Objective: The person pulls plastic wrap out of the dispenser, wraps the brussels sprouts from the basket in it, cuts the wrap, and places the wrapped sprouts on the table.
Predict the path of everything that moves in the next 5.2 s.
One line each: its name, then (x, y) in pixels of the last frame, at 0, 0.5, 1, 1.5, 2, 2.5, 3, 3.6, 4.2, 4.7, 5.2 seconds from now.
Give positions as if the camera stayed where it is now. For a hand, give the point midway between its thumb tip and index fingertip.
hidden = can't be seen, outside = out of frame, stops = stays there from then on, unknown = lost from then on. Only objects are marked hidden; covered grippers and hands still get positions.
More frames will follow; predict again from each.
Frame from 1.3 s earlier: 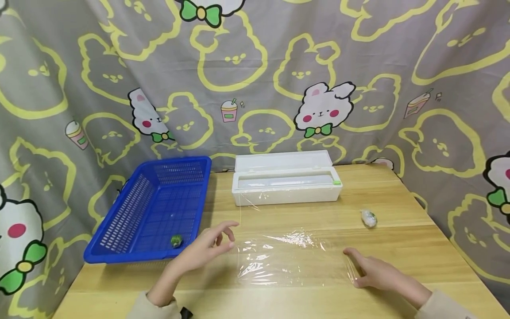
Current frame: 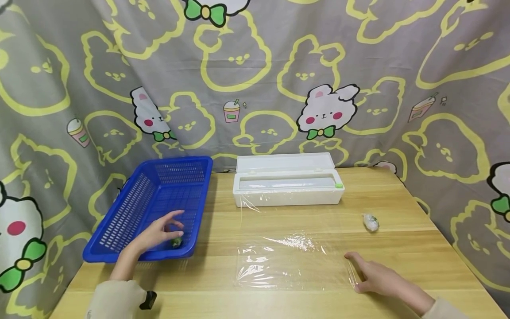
green brussels sprout: (177, 242) (177, 240) (178, 239) (180, 217) (195, 213) (220, 219) (251, 237) (282, 253) (292, 255) stops
left hand: (182, 223) (181, 237) (180, 240) (182, 217) (196, 213) (223, 222) (255, 241) (287, 259) (297, 264) (295, 265) (281, 261)

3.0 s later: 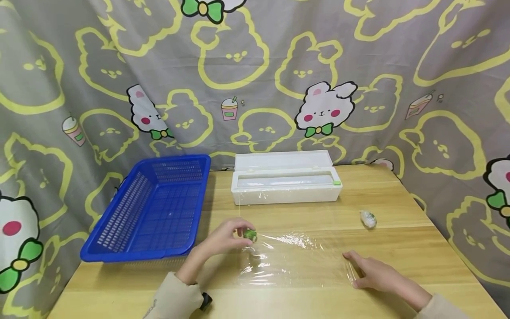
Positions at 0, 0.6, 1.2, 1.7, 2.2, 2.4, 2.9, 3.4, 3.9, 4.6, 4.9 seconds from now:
green brussels sprout: (250, 235) (281, 251) (291, 252) stops
left hand: (254, 239) (286, 257) (296, 261) (294, 262) (281, 258) (270, 263) (244, 289) (237, 290) (241, 274) (241, 251) (243, 248)
right hand: (349, 274) (349, 274) (349, 274) (350, 274) (351, 271) (350, 271) (349, 272) (346, 285) (347, 270) (345, 257) (344, 255)

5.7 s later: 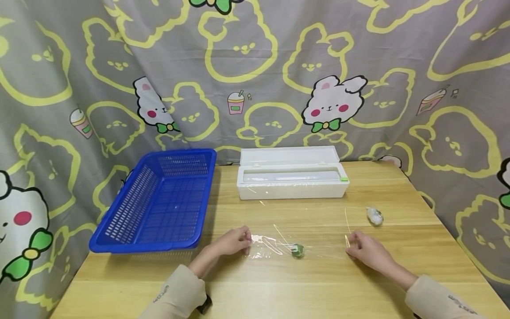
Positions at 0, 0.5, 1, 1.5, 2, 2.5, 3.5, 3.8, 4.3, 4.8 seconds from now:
clear plastic wrap sheet: (296, 230) (296, 231) (297, 231) (298, 232) (297, 231) (298, 228) (296, 222) (297, 221) (297, 218) (296, 216)
green brussels sprout: (297, 251) (297, 251) (297, 251) (297, 251) (297, 251) (300, 250) (296, 244) (297, 240) (297, 238) (296, 235)
left hand: (250, 245) (249, 251) (248, 255) (249, 256) (288, 254) (298, 253) (295, 248) (294, 244) (296, 237) (296, 236)
right hand: (350, 249) (349, 254) (350, 256) (350, 259) (332, 251) (305, 251) (301, 246) (300, 240) (300, 241) (301, 236)

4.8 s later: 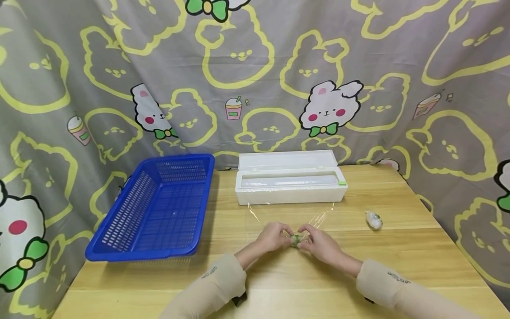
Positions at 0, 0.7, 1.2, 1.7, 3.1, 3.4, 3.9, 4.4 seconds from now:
clear plastic wrap sheet: (294, 221) (293, 220) (292, 217) (290, 215) (289, 209) (290, 207) stops
green brussels sprout: (295, 240) (293, 236) (294, 232) (293, 227) (290, 215) (290, 212) stops
left hand: (294, 241) (293, 239) (292, 232) (293, 227) (290, 218) stops
right hand: (299, 241) (298, 239) (295, 235) (295, 228) (292, 217) (293, 215) (293, 211) (307, 211)

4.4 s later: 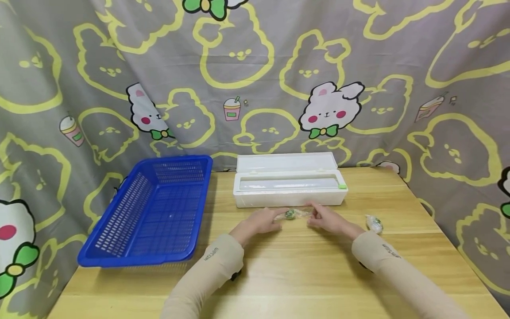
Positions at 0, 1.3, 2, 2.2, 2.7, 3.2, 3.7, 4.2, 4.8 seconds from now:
clear plastic wrap sheet: (291, 213) (313, 208) stops
left hand: (287, 219) (296, 211) (337, 186) (341, 186) (344, 187) (343, 189) (341, 189) (339, 190) (337, 190)
right hand: (306, 214) (339, 185) stops

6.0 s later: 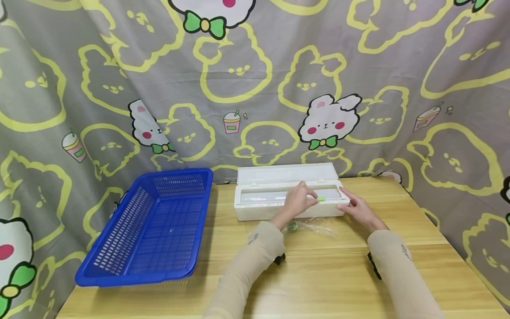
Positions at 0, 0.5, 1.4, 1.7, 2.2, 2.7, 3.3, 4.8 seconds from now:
green slide cutter: (321, 199) (308, 200) (296, 201) (295, 201) (292, 201) (290, 200) (277, 200) (263, 201)
left hand: (320, 201) (309, 202) (295, 202) (294, 203) (290, 203) (288, 202) (274, 202) (262, 203)

